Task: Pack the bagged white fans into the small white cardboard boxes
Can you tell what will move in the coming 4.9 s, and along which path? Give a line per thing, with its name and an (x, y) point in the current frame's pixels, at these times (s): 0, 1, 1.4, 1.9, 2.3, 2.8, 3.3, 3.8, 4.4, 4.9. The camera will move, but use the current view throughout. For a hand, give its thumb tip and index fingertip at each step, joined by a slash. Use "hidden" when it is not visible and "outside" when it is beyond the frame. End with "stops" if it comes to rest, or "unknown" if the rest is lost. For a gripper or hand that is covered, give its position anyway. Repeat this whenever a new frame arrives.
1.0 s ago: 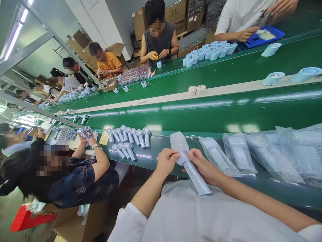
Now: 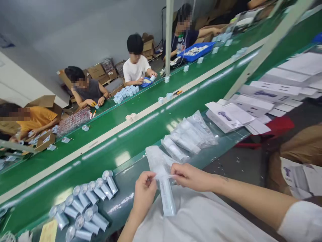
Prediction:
white handheld fan: (166, 188) (213, 113) (197, 95) (219, 99) (254, 111) (239, 116) (218, 86) (181, 97) hidden hidden
clear plastic bag: (161, 165) (212, 112) (197, 94) (218, 99) (256, 111) (239, 116) (218, 86) (181, 97) hidden hidden
bagged white fan: (202, 129) (202, 129) (202, 129) (202, 129) (202, 129) (202, 129) (202, 129) (209, 132) (212, 93) (225, 103)
small white cardboard box: (221, 118) (243, 96) (229, 103) (230, 109) (239, 104) (245, 108) (223, 80) (186, 94) (203, 81) (203, 81)
small white cardboard box: hidden hidden hidden (214, 106) (214, 106) (214, 106) (214, 106) (214, 106) (223, 112) (230, 114)
right hand: (173, 177)/(175, 176) (213, 98)/(212, 98) (217, 101)/(211, 90) (224, 105)/(213, 105) (236, 111)/(221, 111) (232, 126)/(233, 111) (215, 89)/(209, 82) (190, 104)/(185, 98) (222, 104)/(215, 105) (230, 120)/(229, 115)

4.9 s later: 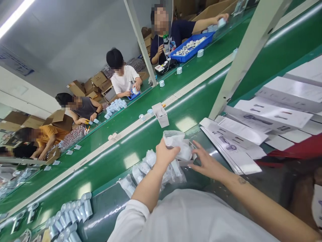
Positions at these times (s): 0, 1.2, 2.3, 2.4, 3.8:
bagged white fan: (178, 145) (186, 84) hidden hidden hidden
bagged white fan: (176, 171) (175, 165) (162, 140) (173, 140) (186, 146)
small white cardboard box: (186, 156) (182, 97) (207, 82) stops
small white cardboard box: hidden hidden (179, 129) (184, 143) (187, 148)
left hand: (178, 148)/(173, 142) (190, 188)/(185, 169) (159, 151)/(150, 146) (163, 150)/(154, 147) (191, 157)/(189, 151)
right hand: (188, 162)/(190, 154) (185, 97)/(183, 93) (185, 140)/(184, 135) (178, 150)/(177, 142) (189, 158)/(180, 144)

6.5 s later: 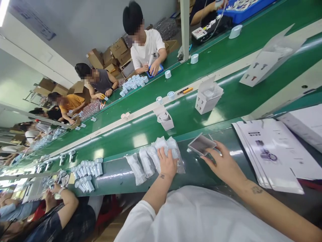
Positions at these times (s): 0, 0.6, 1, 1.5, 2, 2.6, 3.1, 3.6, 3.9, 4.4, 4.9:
bagged white fan: (164, 152) (158, 153) (192, 138) (203, 148) (172, 143) (135, 130) hidden hidden hidden hidden hidden
bagged white fan: (136, 168) (136, 168) (136, 168) (136, 168) (136, 168) (136, 168) (140, 159) (146, 145) (201, 145) (204, 155) (205, 158)
small white cardboard box: (202, 145) (192, 141) (190, 142) (191, 143) (172, 141) (138, 129) (142, 127) stops
small white cardboard box: hidden hidden hidden hidden hidden hidden (307, 131) outside outside (211, 152) (212, 158)
left hand: (175, 160)/(169, 150) (156, 160)/(155, 151) (188, 147)/(190, 142) (200, 154)/(200, 144) (162, 152)/(164, 150) (144, 180)/(137, 177) unknown
right hand: (202, 155)/(204, 147) (201, 152)/(199, 142) (194, 151)/(193, 140) (197, 154)/(196, 143) (180, 147)/(175, 137) (139, 134)/(138, 126) (188, 124)/(185, 121) outside (303, 151)/(305, 155) (212, 161)/(207, 159) (204, 164)/(199, 154)

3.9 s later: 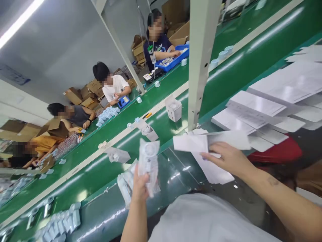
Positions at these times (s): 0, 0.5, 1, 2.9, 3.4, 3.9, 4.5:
bagged white fan: (148, 165) (151, 172) (158, 174) hidden hidden hidden hidden
bagged white fan: (125, 190) (125, 190) (125, 190) hidden (154, 164) (150, 167) (146, 163)
small white cardboard box: (201, 143) (161, 167) (162, 173) (105, 166) stops
small white cardboard box: hidden hidden hidden (228, 122) (216, 141) (162, 169) (162, 165)
left hand: (146, 174)/(145, 164) (150, 180)/(149, 171) (161, 175)/(157, 167) unknown
right hand: (202, 154)/(207, 156) (167, 175)/(165, 173) (165, 179)/(160, 171) (224, 121)/(219, 124) (213, 154)/(215, 157) (168, 171)/(165, 169) (168, 170)/(166, 167)

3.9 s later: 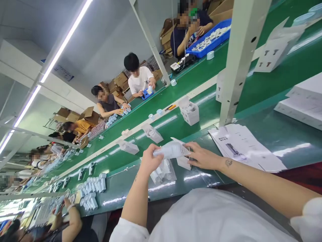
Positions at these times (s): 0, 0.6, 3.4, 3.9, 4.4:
bagged white fan: (169, 171) (169, 171) (190, 144) (204, 146) (180, 155)
small white cardboard box: (183, 155) (183, 151) (127, 144) stops
small white cardboard box: hidden hidden hidden (227, 150) (191, 153)
left hand: (164, 156)/(162, 153) (159, 147)/(153, 148) (183, 151)/(185, 147) (185, 148)/(186, 147) (170, 154)/(168, 155)

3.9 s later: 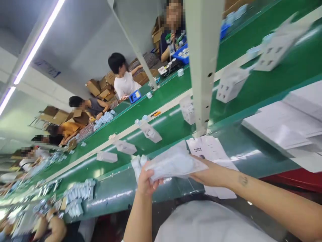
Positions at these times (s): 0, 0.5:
bagged white fan: (172, 165) (152, 172)
small white cardboard box: (196, 163) (167, 164)
left hand: (153, 169)/(158, 164) (141, 173)/(141, 172)
right hand: (188, 173)/(182, 172) (169, 172)/(163, 164)

